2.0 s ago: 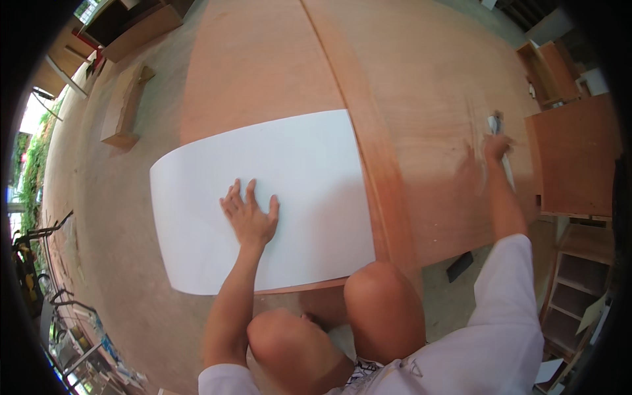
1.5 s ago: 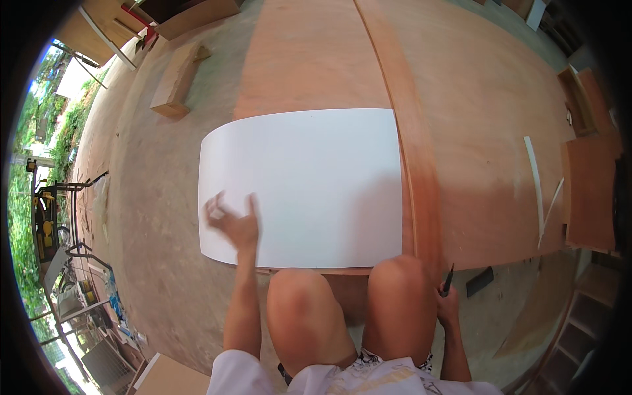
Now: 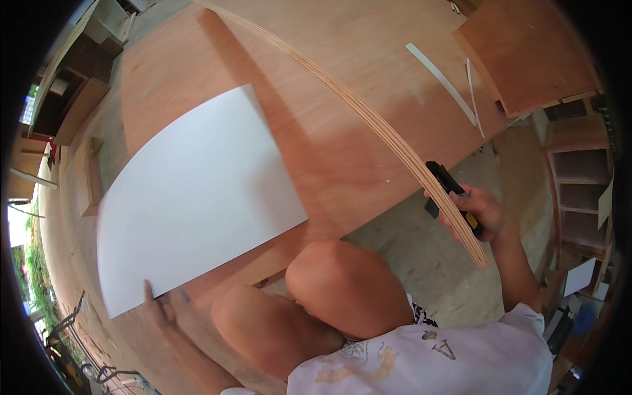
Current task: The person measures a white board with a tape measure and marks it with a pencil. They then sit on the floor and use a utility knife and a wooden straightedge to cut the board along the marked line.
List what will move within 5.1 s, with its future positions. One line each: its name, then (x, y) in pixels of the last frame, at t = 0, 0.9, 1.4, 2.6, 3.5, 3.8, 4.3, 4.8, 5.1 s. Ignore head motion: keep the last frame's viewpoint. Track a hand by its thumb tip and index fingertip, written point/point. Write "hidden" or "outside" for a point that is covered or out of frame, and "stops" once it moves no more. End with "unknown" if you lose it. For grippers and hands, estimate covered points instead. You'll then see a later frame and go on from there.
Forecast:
white laminate sheet: (193, 197) (189, 214) (271, 164) (306, 140) stops
long wooden straightedge: (351, 102) (339, 116) (321, 111) (300, 131) (296, 138) (298, 139) (295, 140) stops
black utility knife: (451, 192) (445, 193) (425, 192) (389, 238) (387, 238) stops
left hand: (145, 282)/(148, 272) (154, 305)/(154, 295) (256, 234)/(257, 234) (314, 125)/(274, 110) (300, 128)/(276, 109) stops
right hand: (451, 193)/(438, 196) (441, 199)/(429, 191) (416, 208)/(413, 193) (379, 246)/(382, 244) (377, 243)/(379, 242) (375, 243)/(378, 242) (378, 242)/(383, 246) (378, 241)/(384, 246) (377, 243)/(380, 241)

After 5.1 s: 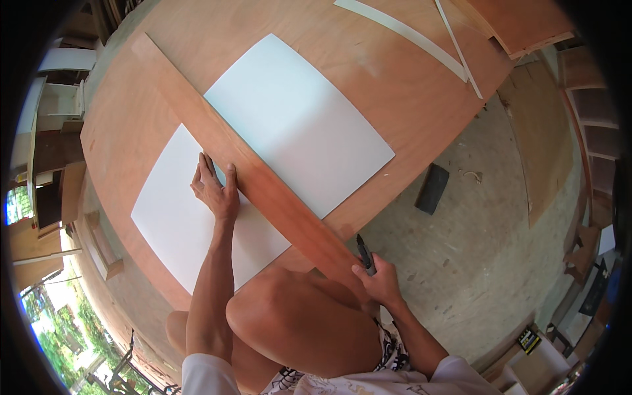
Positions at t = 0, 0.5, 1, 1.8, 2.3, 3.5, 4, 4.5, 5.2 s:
long wooden straightedge: (247, 168) (243, 170) (263, 188) (264, 188) (245, 171) stops
left hand: (230, 165)/(202, 151) (208, 108)/(192, 102) (210, 108)/(196, 100) (211, 108)/(197, 99) (230, 114)/(194, 103) (222, 118)/(195, 106) stops

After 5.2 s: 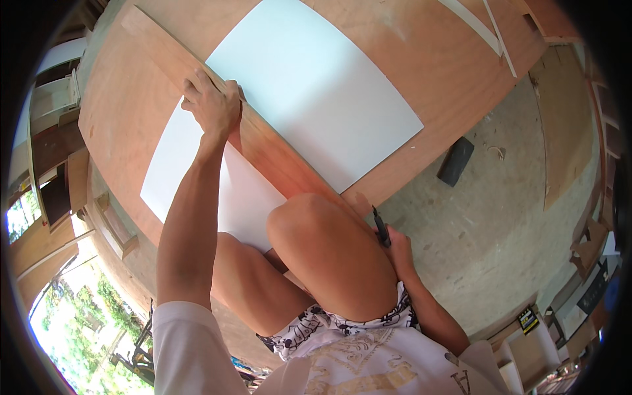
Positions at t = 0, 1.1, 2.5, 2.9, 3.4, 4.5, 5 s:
long wooden straightedge: (258, 142) (274, 158) (259, 133) stops
right hand: (374, 235)/(378, 233) (365, 235)/(365, 216) (378, 240)/(383, 233) stops

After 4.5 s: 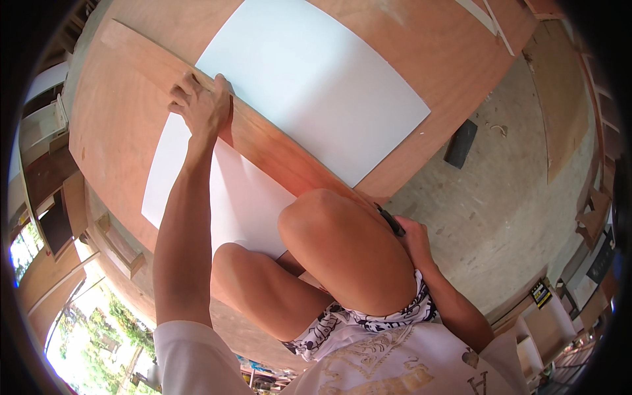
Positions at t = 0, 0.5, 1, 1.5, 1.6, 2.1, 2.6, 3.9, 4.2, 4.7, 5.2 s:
long wooden straightedge: (257, 138) (257, 138) (258, 138) (263, 141) (263, 141) (267, 149) (260, 149) (274, 154) stops
black utility knife: (391, 221) (391, 221) (392, 221) (391, 219) (389, 218) (381, 227) (382, 235) (375, 228) stops
left hand: (222, 79)/(193, 75) (224, 78)/(193, 75) (222, 79)/(192, 76) (216, 72)/(190, 74) (212, 73)/(186, 77) (213, 75)/(185, 82) (204, 76)/(179, 83) (205, 65)/(170, 67) (216, 68)/(175, 77) stops
right hand: (389, 232)/(392, 226) (390, 231)/(394, 227) (389, 232)/(392, 226) (389, 229)/(390, 220) (385, 227)/(387, 218) (383, 232)/(385, 219) (392, 241)/(384, 218) (386, 238)/(382, 212) stops

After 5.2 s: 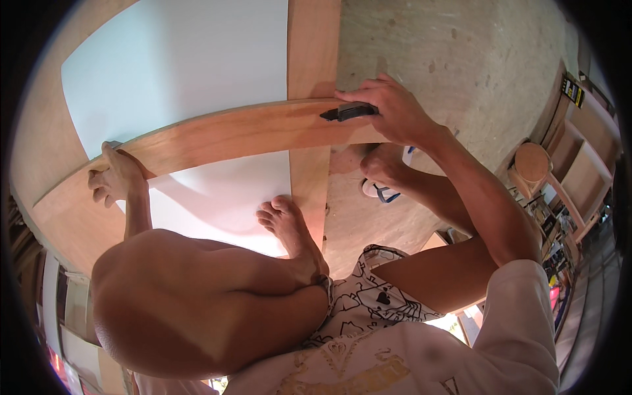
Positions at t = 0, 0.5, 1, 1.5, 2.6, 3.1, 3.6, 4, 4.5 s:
long wooden straightedge: (199, 141) (201, 140) (183, 149) (173, 153) (185, 146) (197, 137) (198, 134) (190, 138) (188, 140)
black utility knife: (351, 112) (353, 114) (354, 112) (359, 112) (351, 100) (358, 77) (344, 60) (328, 80) (232, 78)
left hand: (109, 139)/(98, 176) (111, 139)/(100, 174) (115, 141)/(100, 174) (112, 148)/(98, 175) (119, 132)/(95, 168) (118, 131)/(100, 166) (120, 127)/(103, 160) (120, 127)/(105, 162) (119, 132)/(94, 156)
right hand: (366, 111)/(340, 98) (368, 111)/(340, 99) (365, 110)/(346, 95) (370, 108)/(346, 97) (361, 111)/(360, 94) (362, 107)/(376, 80) (359, 103)/(368, 66) (337, 110)/(347, 71) (264, 117)/(274, 87)

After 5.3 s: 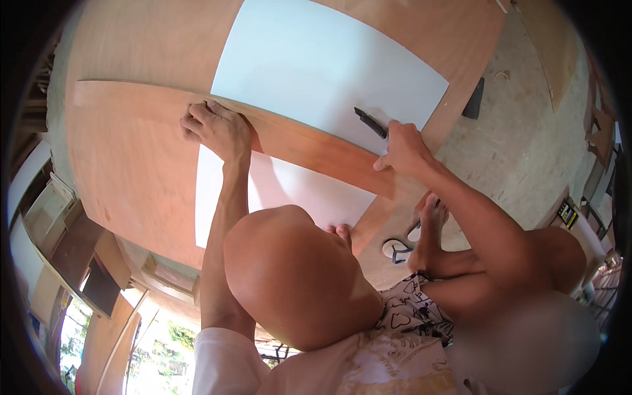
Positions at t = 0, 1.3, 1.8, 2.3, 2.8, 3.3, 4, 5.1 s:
black utility knife: (372, 123) (373, 126) (372, 126) (373, 128) (374, 129) (373, 126) (374, 126) (382, 134)
left hand: (213, 104)/(207, 105) (190, 85)/(166, 94) (190, 84)/(166, 93) (189, 84)/(165, 93) (191, 86)/(167, 95) (190, 86)/(168, 94) (190, 85)/(168, 94) (191, 89)/(175, 101)

